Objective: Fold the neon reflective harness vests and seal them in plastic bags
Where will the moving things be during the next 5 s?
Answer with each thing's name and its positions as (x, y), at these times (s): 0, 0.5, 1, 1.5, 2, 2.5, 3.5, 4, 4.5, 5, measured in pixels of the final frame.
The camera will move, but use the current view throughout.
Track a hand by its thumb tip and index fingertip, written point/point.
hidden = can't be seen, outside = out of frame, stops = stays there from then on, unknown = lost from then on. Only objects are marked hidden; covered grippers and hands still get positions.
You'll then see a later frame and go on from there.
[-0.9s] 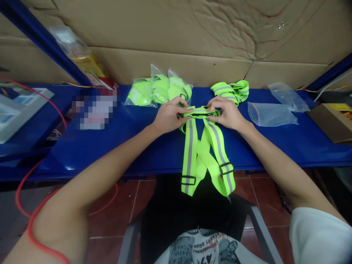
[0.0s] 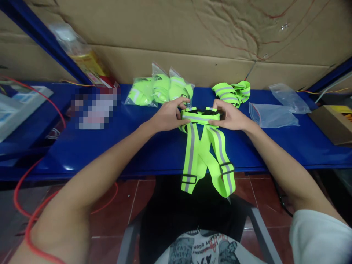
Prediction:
neon reflective harness vest: (205, 142) (208, 141) (207, 134) (205, 132) (207, 128) (200, 122) (203, 122) (200, 122) (200, 108) (200, 99)
left hand: (189, 123)/(191, 107) (181, 119)/(189, 123) (195, 121)/(193, 108) (185, 120)/(189, 122) (191, 129)/(194, 125) (190, 124)/(190, 108) (185, 124)/(181, 124) (191, 129)/(190, 112) (195, 113)/(191, 97) (195, 98)/(194, 97)
right hand: (206, 125)/(215, 115) (210, 127)/(207, 112) (207, 125)/(210, 112) (212, 122)/(209, 115) (211, 128)/(213, 116) (209, 127)/(214, 111) (211, 130)/(212, 113) (207, 135)/(203, 114) (202, 123)/(208, 104) (200, 115)/(211, 94)

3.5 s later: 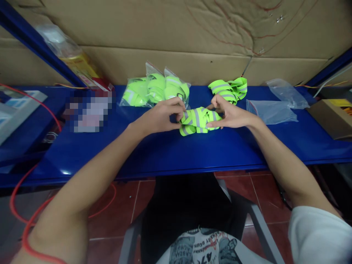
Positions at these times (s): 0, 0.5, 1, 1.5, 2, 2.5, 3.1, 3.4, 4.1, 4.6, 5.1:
neon reflective harness vest: (199, 121) (197, 121) (196, 107) (195, 97) (189, 104) (185, 108) (184, 115) (186, 139) (190, 138) (187, 131) (187, 133)
clear plastic zip bag: (271, 112) (271, 112) (271, 112) (271, 112) (271, 112) (271, 112) (265, 114) (228, 79) (215, 98) (220, 90) (215, 94)
left hand: (181, 124)/(177, 124) (188, 128)/(186, 111) (191, 112)/(187, 96) (189, 97)/(189, 96) (185, 96)/(178, 94) (190, 102)/(182, 87) (190, 105)/(188, 94) (201, 129)/(202, 121) (204, 135)/(199, 119) (201, 126)/(193, 111) (202, 130)/(191, 113)
right hand: (208, 129)/(209, 111) (204, 134)/(200, 113) (199, 122)/(204, 103) (196, 114)/(207, 92) (187, 125)/(192, 101) (199, 114)/(205, 113) (252, 108)/(253, 102) (227, 96)/(226, 97) (200, 114)/(199, 117) (203, 112)/(196, 110) (201, 112)/(194, 112)

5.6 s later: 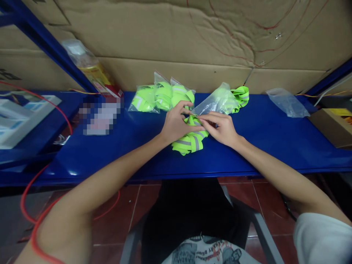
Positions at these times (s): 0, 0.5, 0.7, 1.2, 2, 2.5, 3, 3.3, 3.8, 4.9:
neon reflective harness vest: (190, 138) (192, 129) (192, 128) (195, 125) (204, 113) (204, 117) (200, 112) (199, 111) (199, 111) (204, 110)
clear plastic zip bag: (216, 103) (220, 81) (227, 79) (214, 93) (223, 87) (215, 93) (208, 90) (204, 100) (201, 104) (205, 111)
left hand: (206, 129)/(193, 107) (205, 125)/(189, 102) (207, 130)/(189, 104) (202, 130)/(183, 98) (201, 128)/(198, 115) (205, 131)/(200, 98) (201, 119)/(194, 105) (197, 112)/(188, 110) (195, 114)/(191, 103) (201, 121)/(192, 123)
right hand: (202, 122)/(194, 120) (206, 110)/(210, 102) (203, 115)/(199, 106) (197, 122)/(195, 117) (206, 114)/(205, 109) (206, 111)/(203, 108) (202, 117)/(205, 97) (197, 126)/(201, 101) (202, 119)/(200, 101) (205, 115)/(208, 102)

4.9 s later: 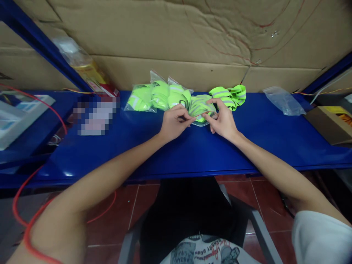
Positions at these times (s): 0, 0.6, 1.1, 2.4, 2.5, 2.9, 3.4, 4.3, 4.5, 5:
left hand: (198, 120)/(189, 122) (191, 121)/(191, 125) (190, 122)/(203, 115) (187, 117)/(193, 115) (188, 116)/(190, 116) (187, 117)/(190, 118) (184, 116)/(187, 117) (190, 116)/(193, 117) (194, 117)/(196, 118) (192, 118)/(195, 120)
right hand: (202, 114)/(205, 101) (206, 116)/(208, 109) (207, 117)/(200, 105) (206, 120)/(201, 113) (206, 120)/(201, 111) (205, 121)/(199, 112) (215, 116)/(213, 119) (216, 117)/(214, 119) stops

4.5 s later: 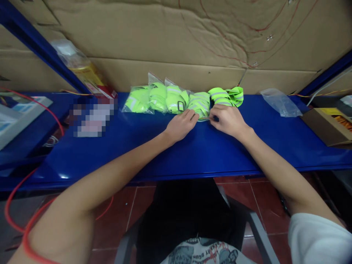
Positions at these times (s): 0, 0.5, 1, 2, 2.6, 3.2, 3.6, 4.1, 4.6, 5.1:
left hand: (192, 119)/(194, 119) (190, 119)/(193, 121) (194, 119)/(195, 119) (199, 121)/(199, 122) (201, 121)/(201, 123) (200, 121)/(198, 123) (197, 121)/(196, 122) (194, 120)/(193, 121) (189, 119)/(191, 121) (187, 118)/(192, 119)
right hand: (214, 118)/(212, 120) (213, 120)/(211, 123) (212, 120)/(211, 123) (210, 121)/(207, 124) (207, 122)/(205, 123) (205, 123)/(204, 124) (207, 122)/(206, 124) (206, 121)/(205, 124) (201, 119)/(203, 123) (202, 118)/(201, 121)

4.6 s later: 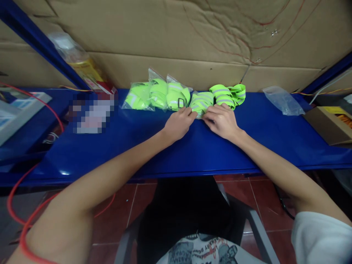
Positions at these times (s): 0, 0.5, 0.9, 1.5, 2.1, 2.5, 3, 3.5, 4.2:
neon reflective harness vest: (202, 103) (203, 103) (202, 103) (202, 105) (208, 103) (201, 106) (199, 95) stops
clear plastic zip bag: (202, 103) (203, 104) (202, 104) (201, 105) (209, 96) (201, 105) (199, 93) stops
neon reflective harness vest: (228, 95) (228, 95) (228, 95) (228, 95) (228, 95) (228, 95) (229, 95) (214, 105) (216, 119)
left hand: (190, 117)/(192, 118) (188, 116)/(193, 116) (192, 117)/(196, 118) (196, 116)/(194, 116) (201, 119)/(198, 108) (198, 120)/(199, 113) (202, 126)/(205, 111) (204, 121)/(208, 100) (203, 134)/(207, 121)
right hand: (202, 117)/(203, 121) (203, 116)/(202, 119) (202, 117)/(201, 121) (204, 119)/(201, 106) (219, 95)/(228, 80) (235, 89)/(237, 86) (226, 103)/(223, 93) (227, 90)/(222, 93) (212, 106)/(207, 100)

